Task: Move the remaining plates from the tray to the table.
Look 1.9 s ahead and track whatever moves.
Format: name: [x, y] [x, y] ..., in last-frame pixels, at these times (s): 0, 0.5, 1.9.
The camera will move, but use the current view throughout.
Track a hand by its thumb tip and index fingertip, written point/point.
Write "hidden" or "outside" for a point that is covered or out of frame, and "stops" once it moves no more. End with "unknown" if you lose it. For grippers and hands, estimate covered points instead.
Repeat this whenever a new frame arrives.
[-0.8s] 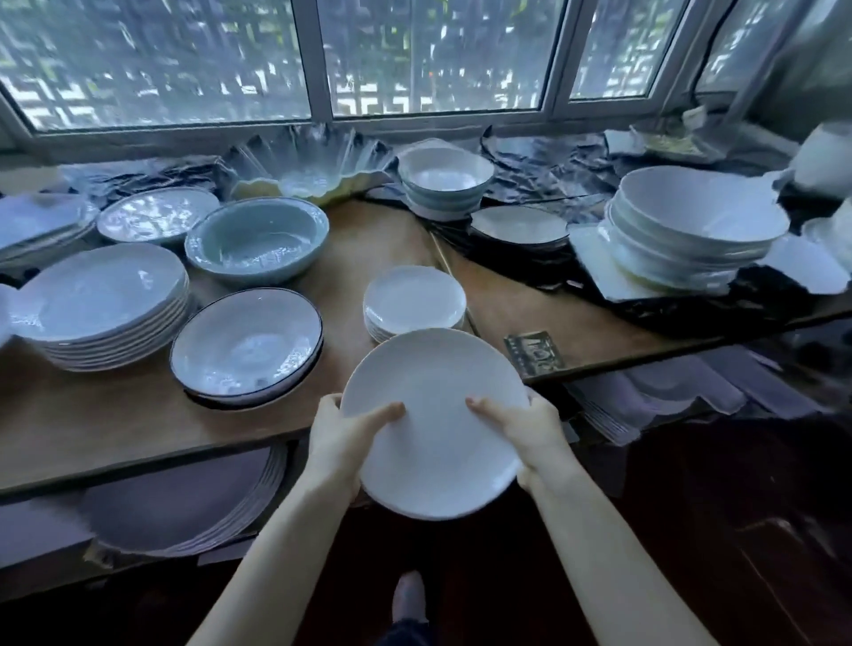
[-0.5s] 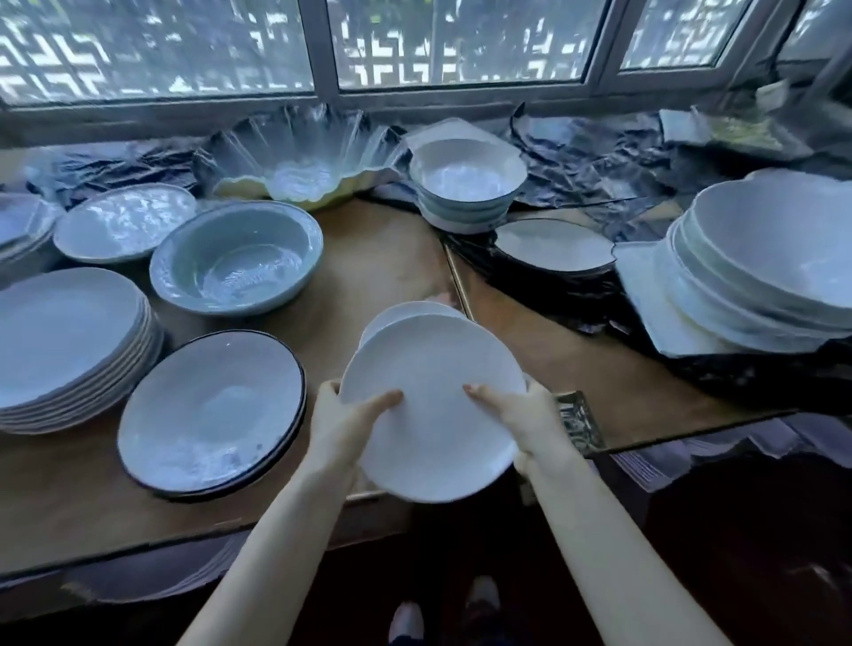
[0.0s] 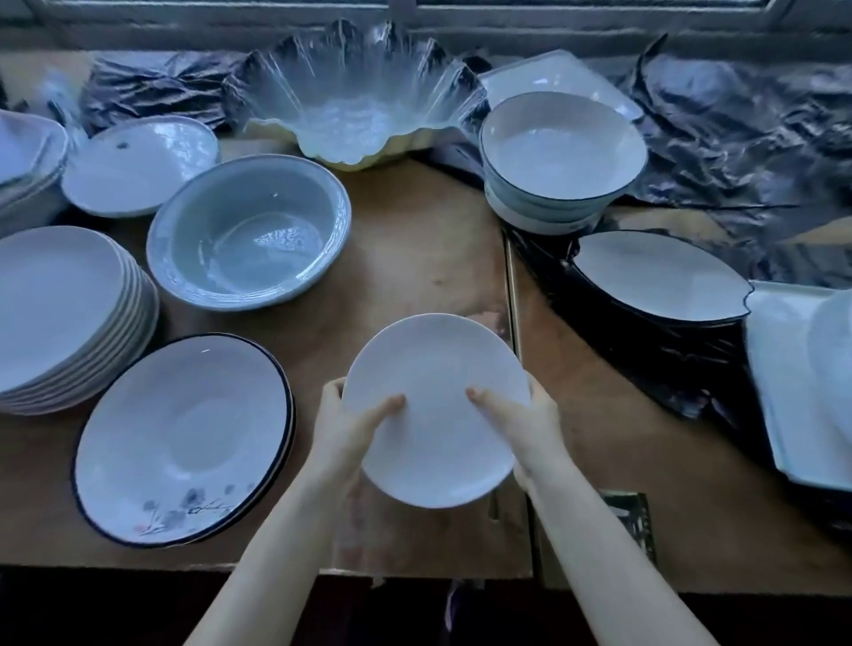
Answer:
left hand: [405, 397]/[364, 381] [411, 395]/[379, 373] [412, 394]/[392, 372]
right hand: [465, 391]/[486, 368] [468, 392]/[488, 371] [483, 397]/[498, 367]

